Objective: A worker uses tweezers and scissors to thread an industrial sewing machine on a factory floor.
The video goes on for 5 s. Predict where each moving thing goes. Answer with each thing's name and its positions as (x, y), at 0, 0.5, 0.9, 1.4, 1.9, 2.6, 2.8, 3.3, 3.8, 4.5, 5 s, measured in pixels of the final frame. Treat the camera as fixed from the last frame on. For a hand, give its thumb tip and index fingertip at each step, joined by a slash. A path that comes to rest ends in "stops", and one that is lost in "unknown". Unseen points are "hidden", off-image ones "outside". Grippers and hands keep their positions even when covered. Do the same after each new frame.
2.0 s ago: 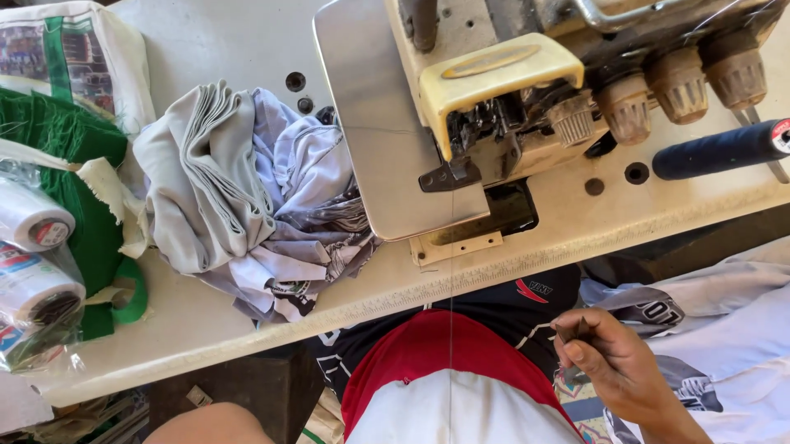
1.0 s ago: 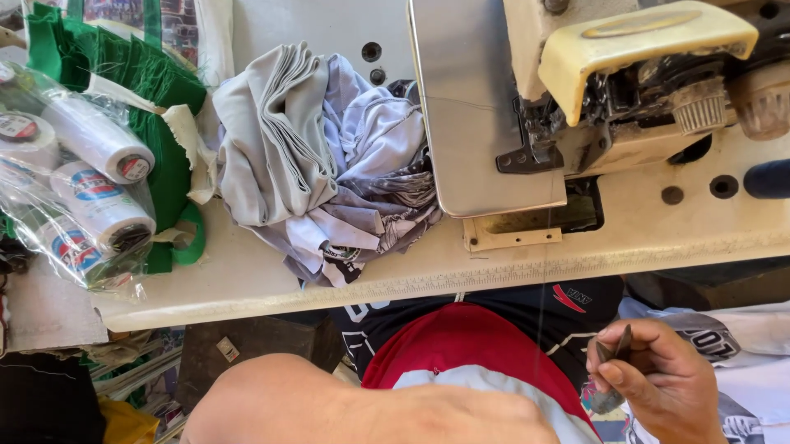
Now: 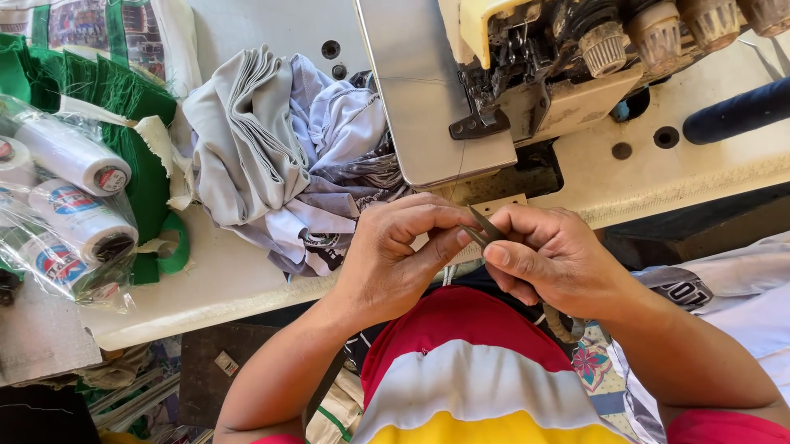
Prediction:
dark metal scissors: (516, 265) (527, 266) outside outside hidden hidden hidden hidden hidden hidden hidden
curved steel tweezers: (770, 59) (770, 59) (770, 59) (770, 59) (707, 125) (442, 403) (502, 341) (500, 369) (461, 346) (435, 357) (418, 385)
left hand: (471, 230)/(479, 228) (485, 231)/(487, 232) (466, 217)/(470, 225) (441, 249)/(454, 239) (460, 206)/(483, 206) (462, 212)/(477, 209) (463, 203)/(478, 200) (469, 201)/(488, 192) (470, 205)/(492, 186) (466, 206)/(487, 191) (364, 210)/(377, 195)
right hand: (491, 250)/(486, 259) (508, 244)/(507, 263) unknown

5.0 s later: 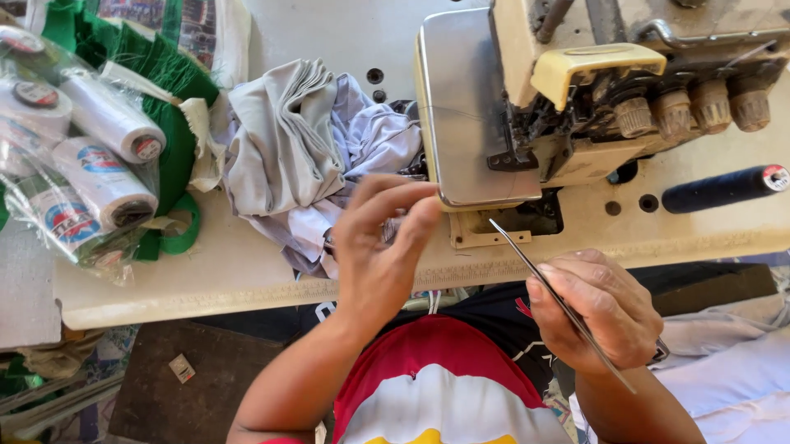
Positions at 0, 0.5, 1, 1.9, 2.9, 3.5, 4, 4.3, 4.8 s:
curved steel tweezers: (563, 305) (540, 303) (566, 274) (519, 206) stops
left hand: (436, 205)/(443, 196) (480, 213)/(480, 221) (427, 221)/(424, 198) (426, 258)/(429, 248) stops
right hand: (534, 279)/(549, 276) (510, 275)/(525, 272) (556, 241)/(565, 245) (539, 179)/(540, 188) (533, 176)/(534, 183) stops

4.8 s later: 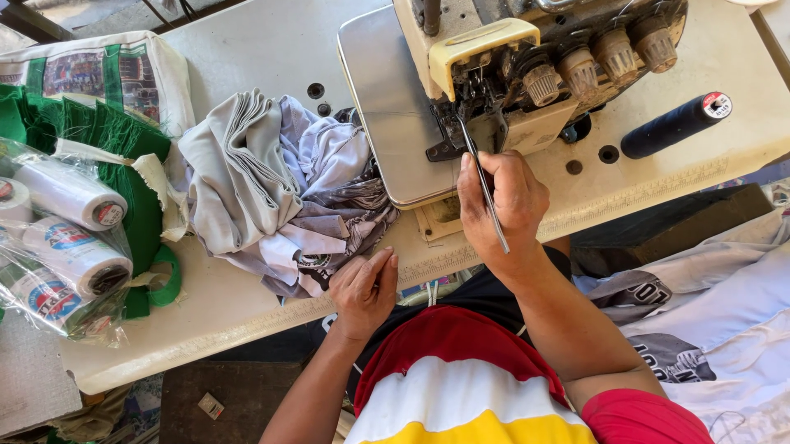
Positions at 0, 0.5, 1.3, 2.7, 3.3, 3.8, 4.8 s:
curved steel tweezers: (483, 185) (481, 183) (482, 184) (479, 182) (490, 186) (492, 188) (481, 258)
left hand: (394, 255)/(396, 245) (393, 254)/(396, 244) (394, 254)/(395, 244) (392, 254)/(393, 244) (393, 254)/(393, 245) (393, 256)/(395, 247) (392, 153)/(419, 167)
right hand: (473, 155)/(479, 162) (472, 154)/(478, 161) (470, 154)/(479, 162) (467, 154)/(476, 160) (474, 160)/(486, 163) (479, 162)/(485, 167) (458, 236)/(468, 232)

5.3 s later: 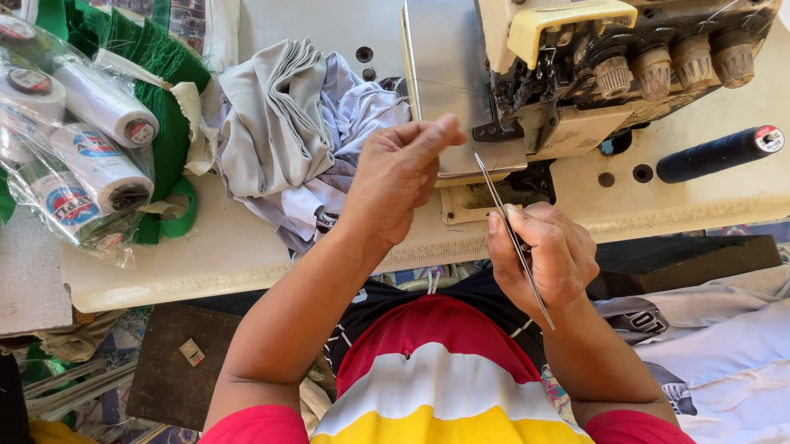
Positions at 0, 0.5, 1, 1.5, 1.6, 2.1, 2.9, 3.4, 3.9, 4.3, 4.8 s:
curved steel tweezers: (515, 241) (553, 192) (538, 174) (533, 171) (533, 170) (533, 171) (550, 199) (529, 238) (516, 234) (513, 235) (526, 234)
left hand: (448, 119)/(461, 135) (406, 186)/(418, 188) (418, 224)/(426, 220) (416, 223)/(423, 219) (416, 224)/(423, 220) (416, 221)/(423, 219) (432, 212)/(437, 204) (491, 138)/(497, 155) (476, 142)/(485, 163) (467, 138)/(472, 172) (430, 121)/(443, 141)
right hand: (496, 215)/(508, 212) (542, 162)/(546, 169) (531, 143)/(533, 153) (527, 140)/(531, 150) (528, 140)/(531, 150) (525, 140)/(529, 149) (533, 170)/(541, 178) (510, 210)/(522, 211) (495, 214)/(511, 208) (496, 221)/(513, 220) (509, 214)/(523, 214)

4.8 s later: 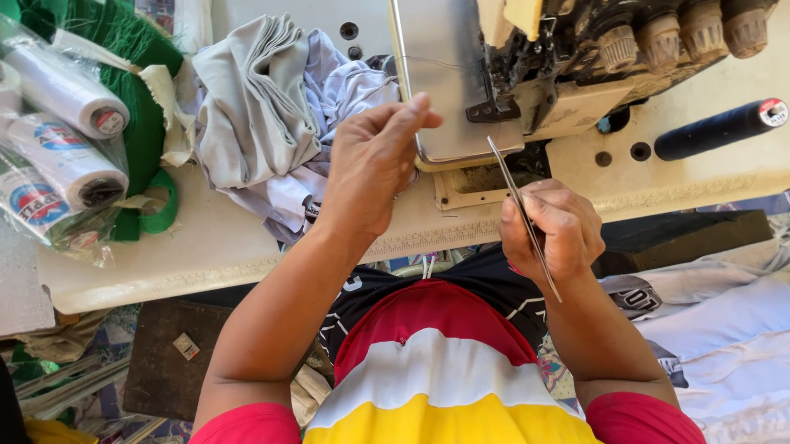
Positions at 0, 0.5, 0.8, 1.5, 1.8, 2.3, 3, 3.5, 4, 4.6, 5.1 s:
curved steel tweezers: (525, 220) (528, 169) (526, 164) (541, 207) (503, 240) (476, 240) (464, 230) (455, 237) (460, 234) stops
left hand: (421, 101)/(436, 122) (407, 197)/(414, 197) (407, 199)/(415, 199) (410, 190)/(419, 189) (421, 174)/(425, 121) (421, 168)/(439, 156) (420, 163)/(434, 146) (397, 145)/(406, 145) (367, 121)/(408, 144) (402, 140)/(413, 149) (407, 141)/(416, 146)
right hand: (507, 199)/(521, 198) (524, 146)/(529, 152) (521, 137)/(525, 142) (525, 177)/(537, 185) (486, 219)/(502, 218) (451, 219)/(474, 213) (441, 207)/(458, 201) (430, 210)/(442, 203) (438, 215)/(448, 205) (437, 209)/(450, 201) (441, 214)/(455, 204)

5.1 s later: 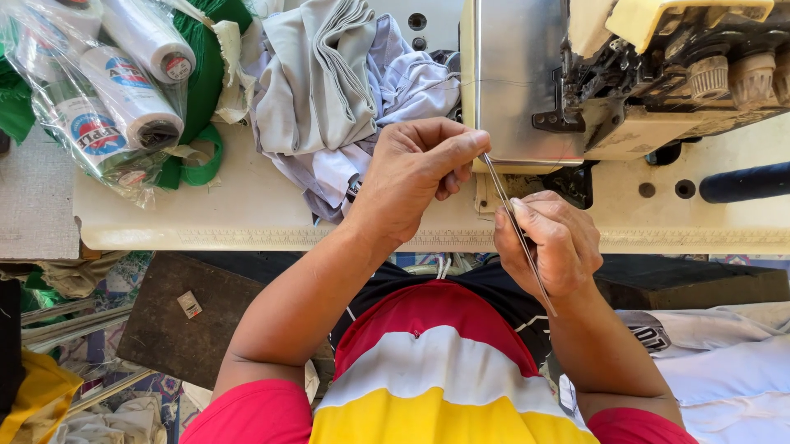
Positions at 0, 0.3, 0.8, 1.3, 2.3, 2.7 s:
curved steel tweezers: (520, 234) (535, 228) (593, 189) (589, 168) stops
left hand: (479, 133)/(484, 141) (456, 110)/(465, 122) (433, 164)/(439, 166) (439, 193)/(444, 190) stops
right hand: (498, 210)/(514, 203) (520, 204)/(535, 201) (594, 159)/(595, 170) (589, 133)/(590, 146) stops

